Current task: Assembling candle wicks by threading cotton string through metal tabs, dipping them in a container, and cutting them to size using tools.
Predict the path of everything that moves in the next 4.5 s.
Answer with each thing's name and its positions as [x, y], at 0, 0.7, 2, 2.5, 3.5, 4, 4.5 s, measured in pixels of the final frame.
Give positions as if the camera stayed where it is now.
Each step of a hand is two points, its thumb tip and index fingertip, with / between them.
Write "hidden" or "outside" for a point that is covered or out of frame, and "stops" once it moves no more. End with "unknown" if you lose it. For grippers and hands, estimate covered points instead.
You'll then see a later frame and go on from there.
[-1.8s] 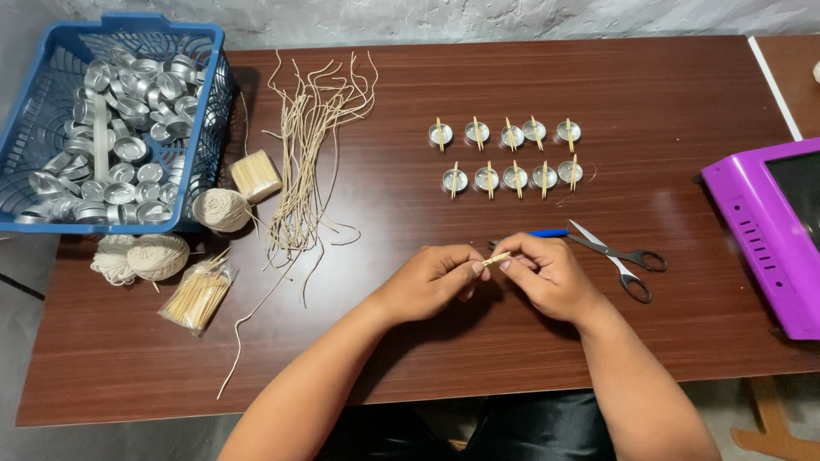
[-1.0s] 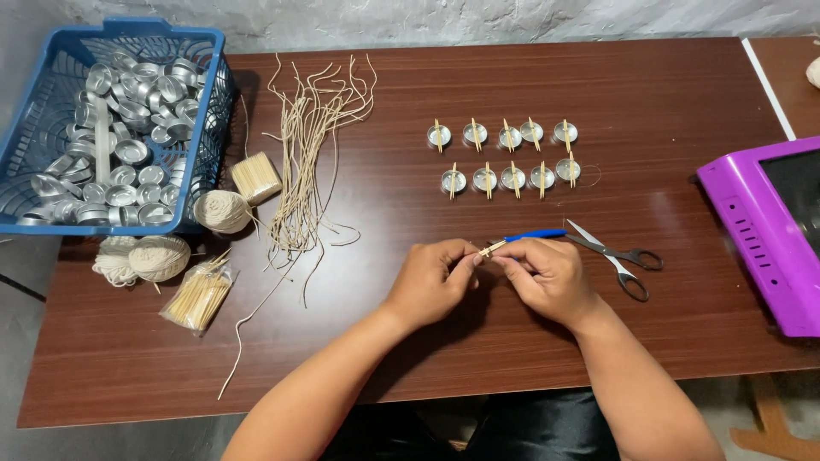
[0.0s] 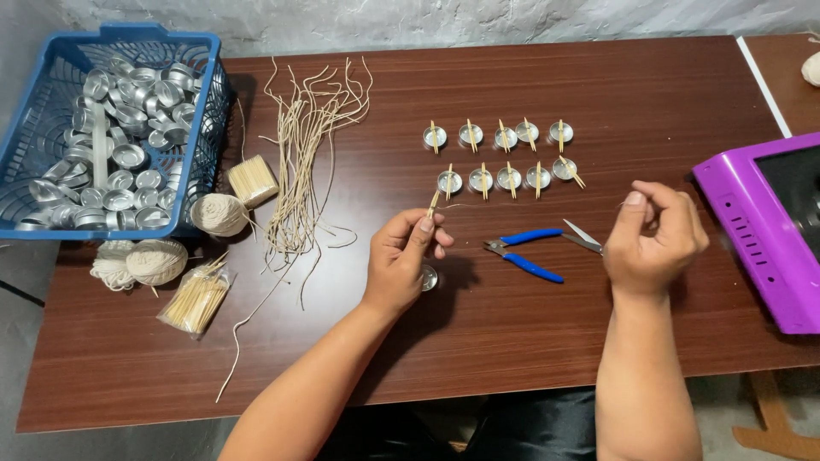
wooden stick wick holder with wick: [432, 207] [432, 209] [463, 243] [469, 246] [452, 230] [450, 231] [477, 253]
thin strand of thread: [565, 251] [564, 298] hidden hidden [518, 263] [536, 338] [536, 338]
left hand: [428, 222]/[442, 222] [427, 219]/[439, 230] [454, 246]/[459, 262] [458, 250]/[463, 266] [443, 235]/[451, 248] [442, 236]/[449, 249] [469, 256]/[476, 273]
right hand: [643, 194]/[638, 185] [567, 228]/[540, 260] [488, 268]/[504, 237] [493, 257]/[501, 238] [495, 260]/[504, 228] [506, 268]/[503, 235] [492, 260]/[487, 246]

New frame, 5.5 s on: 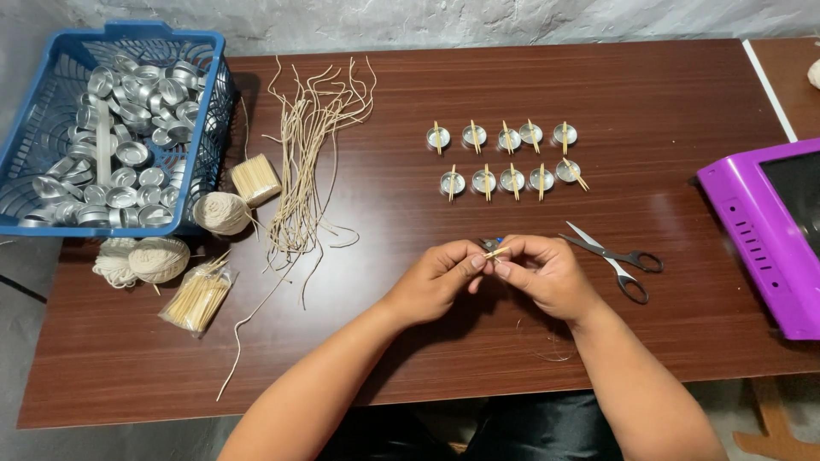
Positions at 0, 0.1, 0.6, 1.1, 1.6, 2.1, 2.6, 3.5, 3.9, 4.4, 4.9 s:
wooden stick wick holder with wick: [492, 255] [491, 251] [485, 242] [487, 247] [493, 256] [494, 280] [459, 236] [465, 263] [471, 255] [445, 255] [430, 277]
left hand: [486, 254]/[490, 274] [483, 254]/[485, 273] [471, 246]/[479, 255] [476, 249]/[481, 260] [482, 257]/[484, 273] [481, 281]/[479, 300] [451, 240]/[454, 254] [447, 262]/[450, 266] [451, 263]/[455, 253] [424, 261]/[428, 255] [414, 285]/[413, 280]
right hand: [488, 267]/[493, 270] [492, 263]/[494, 265] [508, 263]/[495, 258] [494, 253]/[494, 242] [496, 257]/[493, 252] [496, 273]/[490, 277] [512, 240]/[504, 225] [483, 259]/[483, 266] [492, 253]/[488, 258] [483, 251]/[481, 252] [484, 253]/[484, 253]

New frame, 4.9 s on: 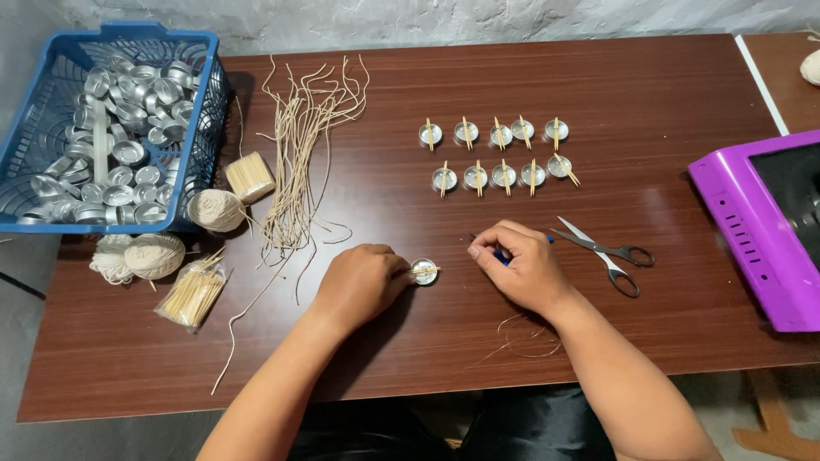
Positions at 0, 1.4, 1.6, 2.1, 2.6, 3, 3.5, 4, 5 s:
wooden stick wick holder with wick: [420, 271] [392, 133] [394, 134] [404, 141] stops
small aluminium tealight cup: [424, 271] [393, 134] [394, 133] [405, 139] stops
left hand: [404, 279]/[404, 274] [407, 146]/[380, 138] [410, 148]/[381, 137] [411, 154]/[389, 147] [408, 153]/[382, 149] [421, 190]/[414, 152] [213, 156]/[219, 152] [154, 200]/[170, 173] [506, 427]/[481, 332]
right hand: [473, 246]/[472, 247] [478, 249]/[478, 247] [477, 251]/[478, 248] [476, 251]/[476, 248] [479, 250]/[478, 245] [496, 233]/[496, 231] [510, 222]/[508, 224] [520, 219]/[517, 220] [563, 196]/[559, 196]

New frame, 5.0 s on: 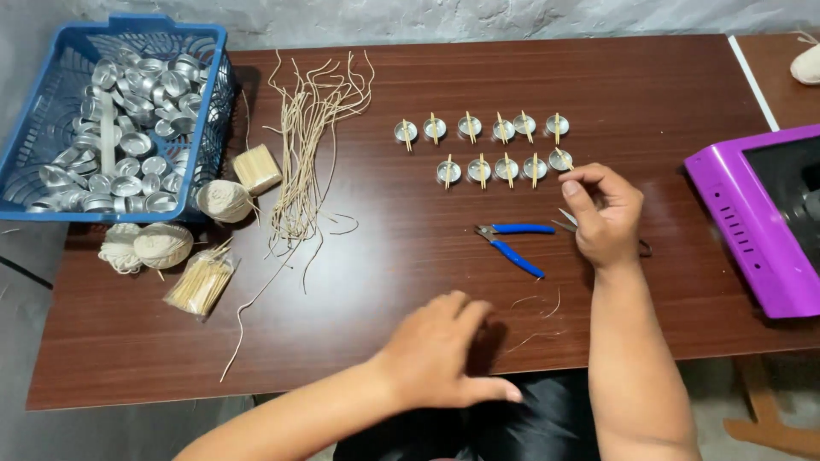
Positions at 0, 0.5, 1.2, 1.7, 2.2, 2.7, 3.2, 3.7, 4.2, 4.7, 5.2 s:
wooden stick wick holder with wick: [564, 160] [564, 160] [564, 160] [564, 160] [564, 160] [564, 160] [582, 169] [585, 168] [567, 161] [564, 161] [555, 164]
thin strand of thread: [536, 320] [603, 273] [693, 209] [680, 205] [673, 220] [665, 235] stops
left hand: [516, 399]/[489, 313] [503, 279]/[494, 294] [479, 246]/[469, 252] [461, 268]/[452, 270] [467, 264]/[456, 264] [425, 221]/[417, 226] stops
right hand: [568, 181]/[563, 182] [527, 306]/[513, 247] [721, 221]/[704, 212] [698, 223]/[684, 215] [690, 232]/[714, 212] [683, 225]/[720, 205] [592, 187]/[596, 166] [600, 184]/[605, 183] [580, 178]/[582, 179] [583, 179]/[583, 171] [570, 183]/[571, 176]

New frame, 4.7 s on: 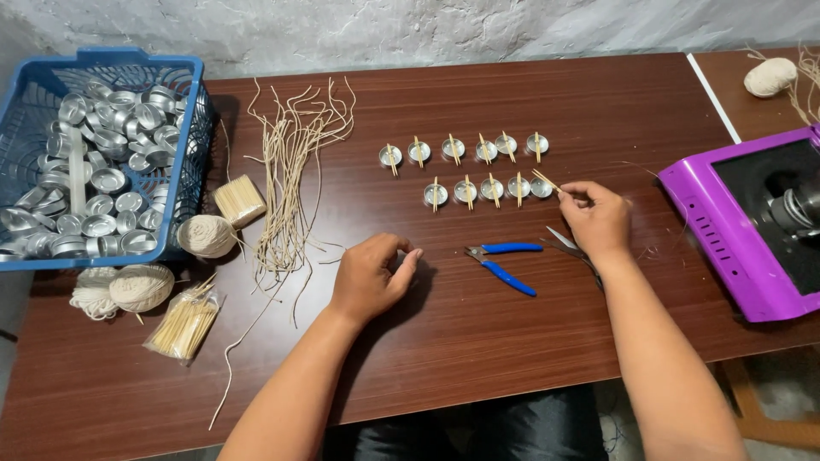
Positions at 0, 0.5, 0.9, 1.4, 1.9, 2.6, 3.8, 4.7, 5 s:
wooden stick wick holder with wick: [547, 181] [538, 184] [547, 180] [478, 260] [480, 269] [452, 241] [513, 211] [540, 188] [543, 187]
left hand: [417, 252]/[410, 252] [416, 253]/[409, 253] [416, 253]/[409, 253] [465, 272]/[467, 249] [465, 272]/[469, 273] [448, 254]/[455, 256] [469, 270]/[463, 259] stops
right hand: [565, 197]/[565, 189] [553, 201]/[554, 195] [567, 192]/[566, 187] [499, 252]/[494, 253] [482, 276]/[471, 262] [480, 264]/[478, 262] [515, 228]/[511, 230] [548, 205]/[546, 209] [551, 203]/[547, 209]

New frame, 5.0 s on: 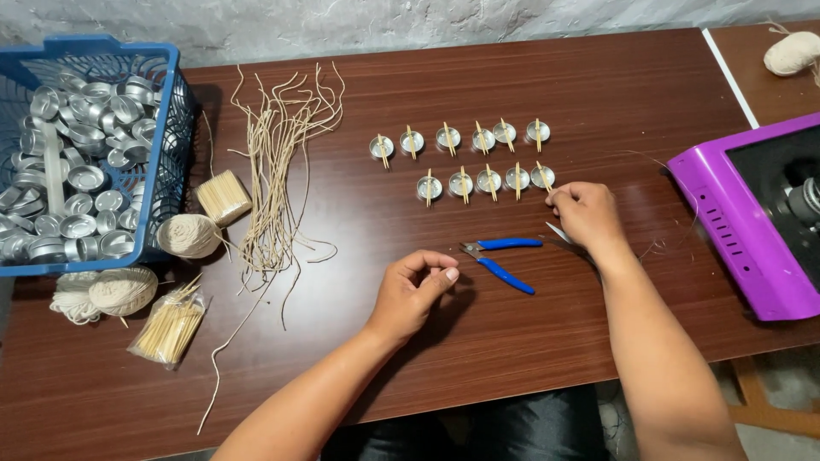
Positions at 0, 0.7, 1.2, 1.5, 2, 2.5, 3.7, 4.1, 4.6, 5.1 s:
wooden stick wick holder with wick: [545, 179] [543, 176] [544, 176] [545, 176] [552, 170] [553, 167] stops
left hand: [462, 275]/[461, 265] [456, 273]/[457, 263] [453, 272]/[454, 262] [453, 272]/[453, 262] [452, 272]/[453, 262] [454, 271]/[455, 261] [454, 275]/[455, 264] [449, 276]/[453, 264] [440, 268]/[442, 258] [427, 256]/[419, 263]
right hand: [553, 196]/[549, 202] [550, 198]/[553, 210] [536, 199]/[558, 175] [536, 192]/[554, 175] [545, 185]/[560, 172] [546, 181]/[562, 165] [513, 193]/[532, 181] [516, 189]/[534, 178] [522, 200]/[530, 172] [510, 296]/[498, 242]

